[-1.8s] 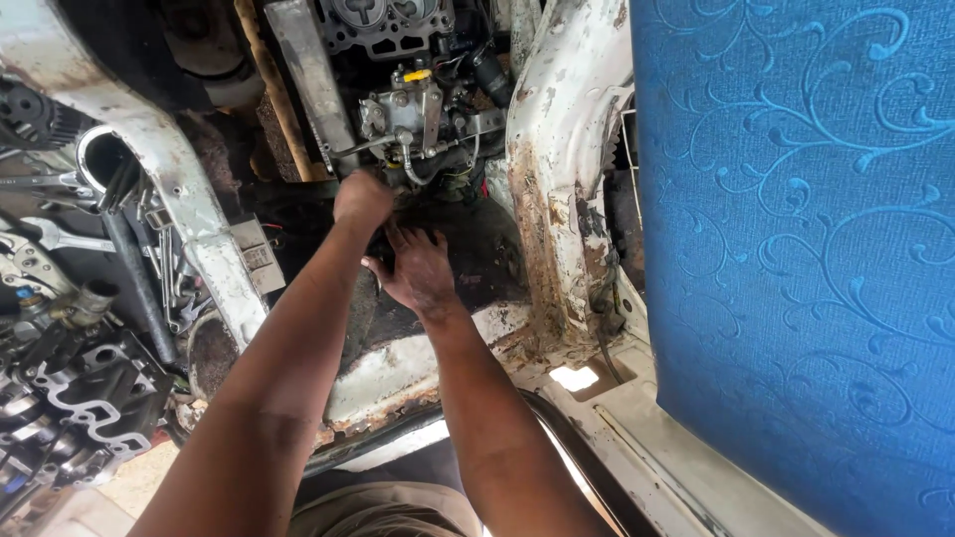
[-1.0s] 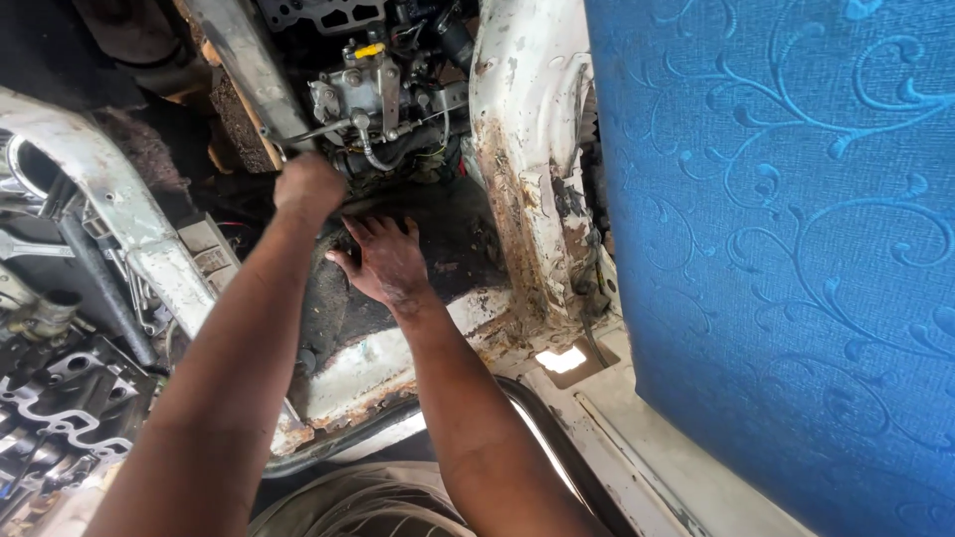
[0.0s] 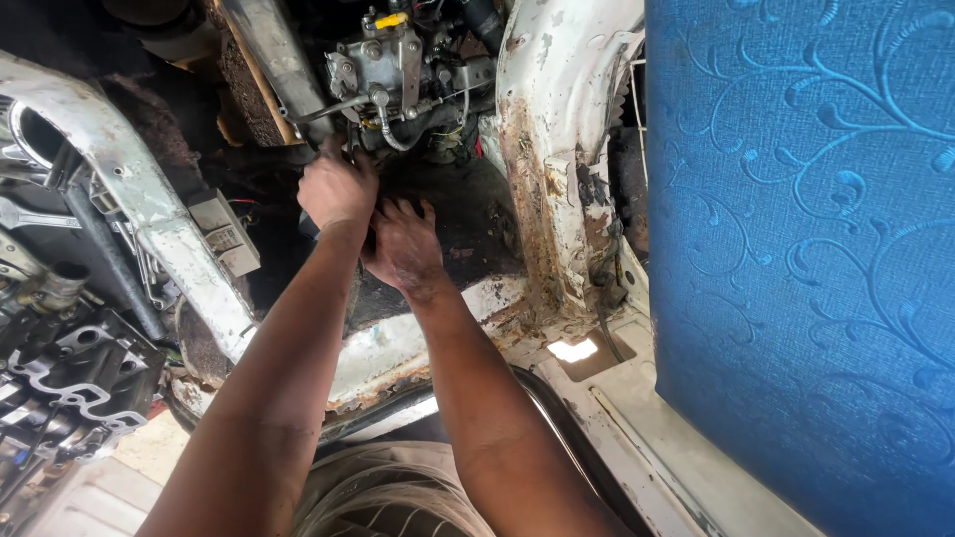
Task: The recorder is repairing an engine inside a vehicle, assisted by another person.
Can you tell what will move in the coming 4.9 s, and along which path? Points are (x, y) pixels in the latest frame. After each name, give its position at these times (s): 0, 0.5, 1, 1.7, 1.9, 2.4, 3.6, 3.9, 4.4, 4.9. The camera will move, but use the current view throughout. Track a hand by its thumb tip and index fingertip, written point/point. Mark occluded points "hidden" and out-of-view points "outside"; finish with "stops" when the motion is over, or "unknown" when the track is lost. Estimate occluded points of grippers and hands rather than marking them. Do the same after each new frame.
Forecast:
dark gray striped rag: (307, 224) (326, 218) (341, 213) (325, 185) (326, 186) (338, 192) (340, 208) (343, 209) (346, 210) (350, 212)
left hand: (358, 153)/(344, 144) (362, 164)/(338, 168) (353, 162)/(346, 152) (350, 134)/(353, 151) (352, 138)/(353, 153) (353, 146)/(355, 155) (354, 170)/(354, 160) (356, 163)/(349, 156) (363, 170)/(361, 152) (364, 151)/(358, 158)
right hand: (361, 240)/(374, 218) (358, 239)/(377, 215) (355, 230)/(371, 202) (353, 228)/(371, 200) (352, 228)/(370, 199) (355, 229)/(372, 201) (360, 235)/(375, 207) stops

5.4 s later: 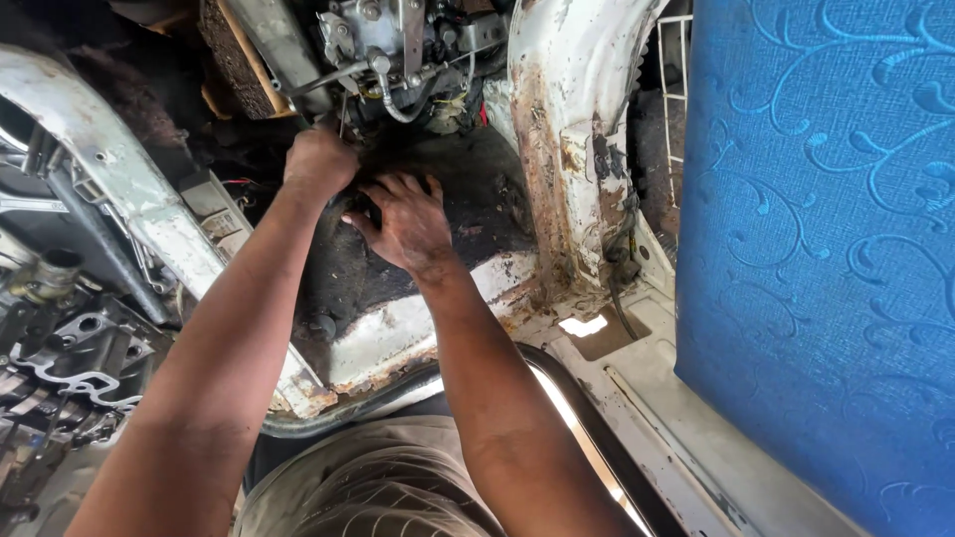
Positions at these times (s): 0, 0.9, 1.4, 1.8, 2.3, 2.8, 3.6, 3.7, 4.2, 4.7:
dark gray striped rag: (333, 189) (325, 179) (316, 166) (318, 178) (321, 200) (324, 194) (330, 183) (319, 169) (335, 187) (343, 183)
left hand: (350, 155)/(335, 135) (338, 132)/(331, 109) (343, 136)/(328, 115) (342, 139)/(341, 142) (342, 158)/(341, 155) (344, 157)/(335, 118) (346, 120)/(335, 126) (339, 113)/(332, 119) (348, 140)/(342, 134) (361, 132)/(357, 143)
right hand: (350, 221)/(367, 190) (351, 213)/(368, 183) (348, 198)/(370, 154) (345, 148)/(358, 103) (341, 146)/(338, 91) (354, 143)/(353, 97) (356, 130)/(348, 98) (360, 135)/(347, 94) (365, 139)/(355, 119) (355, 126)/(357, 102)

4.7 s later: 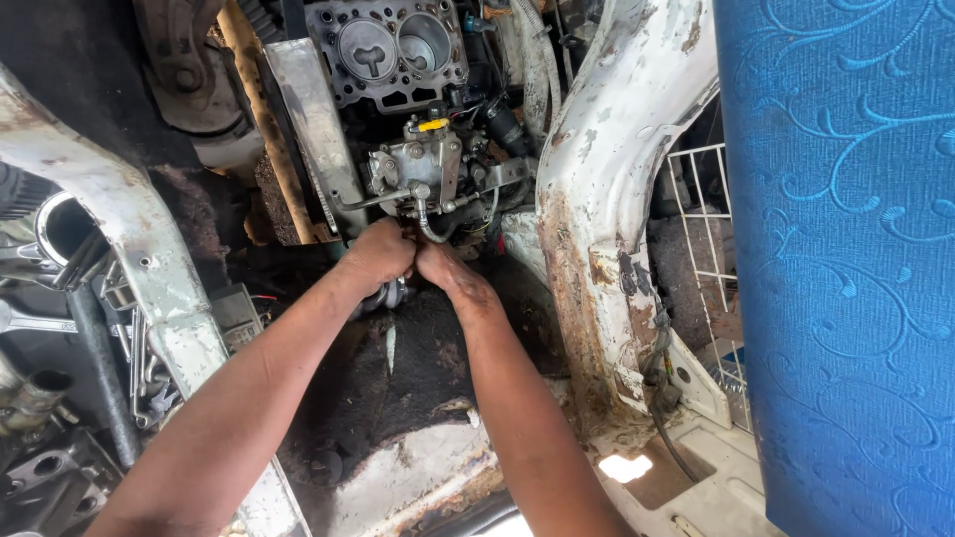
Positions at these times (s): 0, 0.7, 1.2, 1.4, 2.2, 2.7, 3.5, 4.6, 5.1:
dark gray striped rag: (385, 295) (315, 293) (303, 265) (308, 262) (487, 270) (541, 257) (424, 138) (452, 156) (452, 172)
small steel wrench: hidden hidden hidden hidden (432, 155) (465, 223) (425, 211) (401, 225) (390, 225)
left hand: (407, 250)/(400, 260) (394, 259)/(388, 250) (386, 265)/(386, 265) (396, 277)/(389, 274) (436, 181)/(455, 199) (477, 263)/(470, 253) (420, 250)/(419, 235) (416, 233)/(413, 217) (403, 234)/(406, 233)
right hand: (397, 246)/(399, 227) (397, 253)/(396, 215) (401, 261)/(402, 236) (405, 295)/(411, 269) (511, 284)/(517, 279) (602, 254)/(612, 251) (415, 161)/(408, 108) (412, 131)/(406, 110) (429, 158)/(396, 128)

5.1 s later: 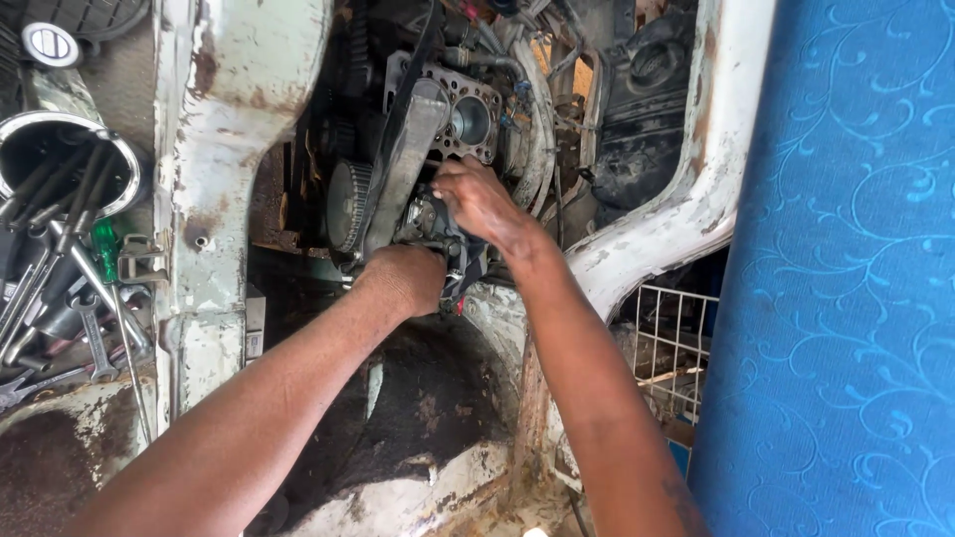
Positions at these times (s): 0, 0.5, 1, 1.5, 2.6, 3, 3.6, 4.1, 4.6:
dark gray striped rag: (466, 246) (468, 237) (470, 242) (471, 234) (454, 221) (466, 251) (495, 304) (469, 266) (458, 266)
small steel wrench: (400, 277) (398, 284) (399, 280) (404, 282) (399, 293) stops
left hand: (414, 292)/(409, 289) (415, 287)/(414, 283) (415, 292)/(414, 289) (418, 290)/(413, 292) (420, 302)/(421, 301) (412, 314)/(410, 307) (409, 312)/(412, 314) (407, 310)/(408, 312) (407, 309)/(405, 309)
right hand: (450, 227)/(427, 188) (428, 197)/(404, 195) (433, 205)/(407, 203) (450, 178)/(447, 190) (451, 272)/(433, 225) (454, 285)/(447, 236) (520, 333)/(529, 340) (460, 287)/(464, 212) (440, 294)/(448, 216)

